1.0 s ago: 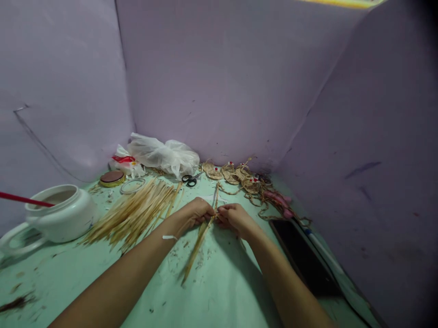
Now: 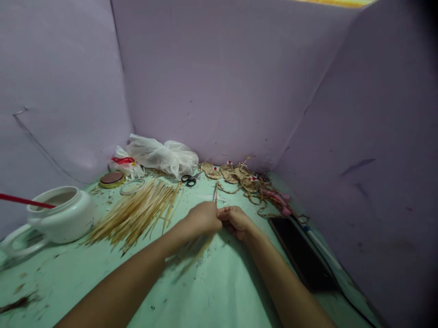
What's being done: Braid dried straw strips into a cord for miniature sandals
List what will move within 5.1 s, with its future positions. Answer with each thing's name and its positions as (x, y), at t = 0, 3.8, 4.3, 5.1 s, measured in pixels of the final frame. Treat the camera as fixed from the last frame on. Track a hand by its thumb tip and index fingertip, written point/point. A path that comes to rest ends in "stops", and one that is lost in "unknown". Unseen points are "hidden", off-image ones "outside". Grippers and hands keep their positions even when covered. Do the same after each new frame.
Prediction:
dried straw strip: (170, 208) (194, 204) (240, 232) hidden
right hand: (218, 219)/(217, 217) (177, 182)/(182, 185) (223, 213)/(219, 207) (218, 215)/(218, 218)

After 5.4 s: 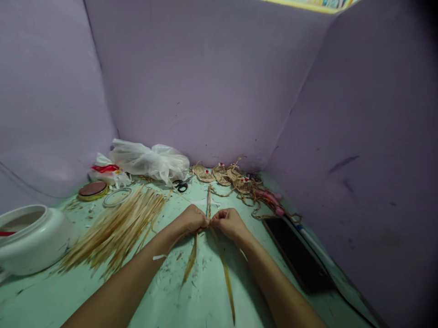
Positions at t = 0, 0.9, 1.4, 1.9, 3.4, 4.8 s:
braided straw cord with loose ends: (209, 215) (207, 213) (208, 216) (210, 204) (211, 214) (211, 211)
left hand: (207, 226)/(205, 229) (211, 219)/(206, 224) (202, 224)/(198, 228) (211, 222)/(209, 225) (217, 231)/(216, 233) (209, 228)/(206, 229)
right hand: (213, 224)/(212, 226) (204, 219)/(208, 219) (207, 223)/(213, 224) (213, 226)/(215, 226) (213, 226)/(214, 224) (213, 236)/(210, 235)

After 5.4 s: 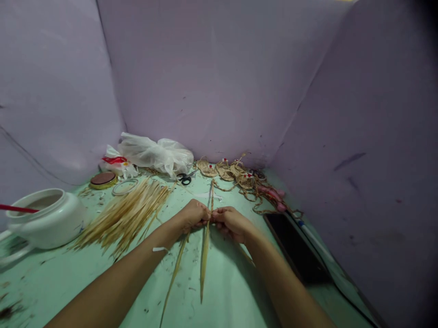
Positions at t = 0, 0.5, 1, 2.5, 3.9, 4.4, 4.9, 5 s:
braided straw cord with loose ends: (211, 210) (211, 209) (212, 201) (212, 207) stops
right hand: (212, 217)/(212, 220) (213, 220)/(215, 221) (216, 223)/(215, 222) (213, 231)/(210, 230) (214, 224)/(213, 223) (213, 225)/(211, 225) (209, 233)/(209, 231) (209, 235)/(208, 233)

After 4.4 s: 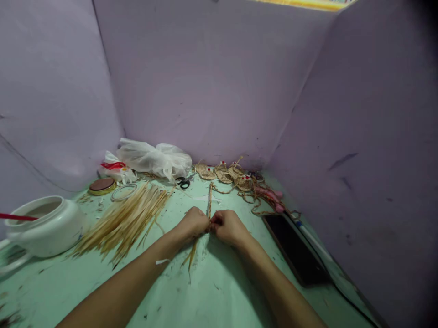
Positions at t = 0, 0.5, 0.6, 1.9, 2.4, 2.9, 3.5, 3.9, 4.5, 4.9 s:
braided straw cord with loose ends: (209, 210) (210, 211) (211, 211) (209, 205) (208, 213) (211, 216) (210, 218) stops
right hand: (212, 228)/(210, 228) (208, 236)/(208, 235) (208, 238)/(207, 236) (212, 230)/(211, 227) (210, 231)/(210, 230) (211, 239)/(209, 241) (208, 225)/(208, 231) (210, 230)/(211, 232) (211, 228)/(212, 231) (212, 233)/(212, 231)

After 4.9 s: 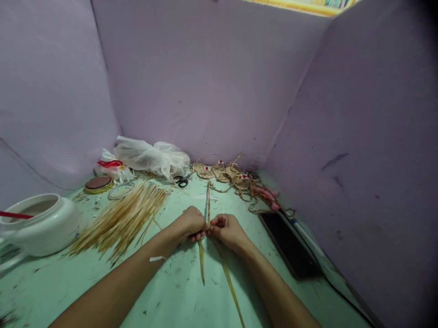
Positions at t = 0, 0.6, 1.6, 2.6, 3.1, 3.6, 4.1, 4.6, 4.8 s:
dried straw strip: hidden hidden hidden hidden hidden hidden hidden (184, 196) (235, 220)
left hand: (206, 230)/(207, 233) (207, 230)/(207, 234) (216, 246)/(219, 240) (208, 232)/(207, 231) (208, 232)/(207, 231) (209, 239)/(209, 238) unknown
right hand: (210, 230)/(210, 228) (210, 238)/(207, 242) (215, 233)/(213, 230) (216, 233)/(215, 235) (213, 232)/(214, 237) (217, 212)/(217, 211) unknown

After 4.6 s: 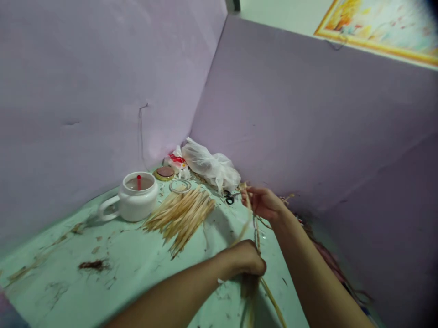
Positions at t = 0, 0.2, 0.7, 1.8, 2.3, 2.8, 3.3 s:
braided straw cord with loose ends: (258, 246) (261, 252) (269, 253) (268, 257) (268, 257) (267, 254) (268, 253)
dried straw strip: (248, 219) (322, 280) (294, 311) hidden hidden hidden hidden
left hand: (257, 273)/(262, 271) (259, 270)/(260, 269) (269, 268)/(261, 268) (263, 270)/(259, 274) (272, 268)/(265, 273) (263, 268)/(261, 271) (268, 269)/(265, 271)
right hand: (247, 192)/(247, 193) (283, 226)/(281, 223) (276, 281)/(275, 277) (268, 273)/(268, 274) (269, 274)/(271, 275) stops

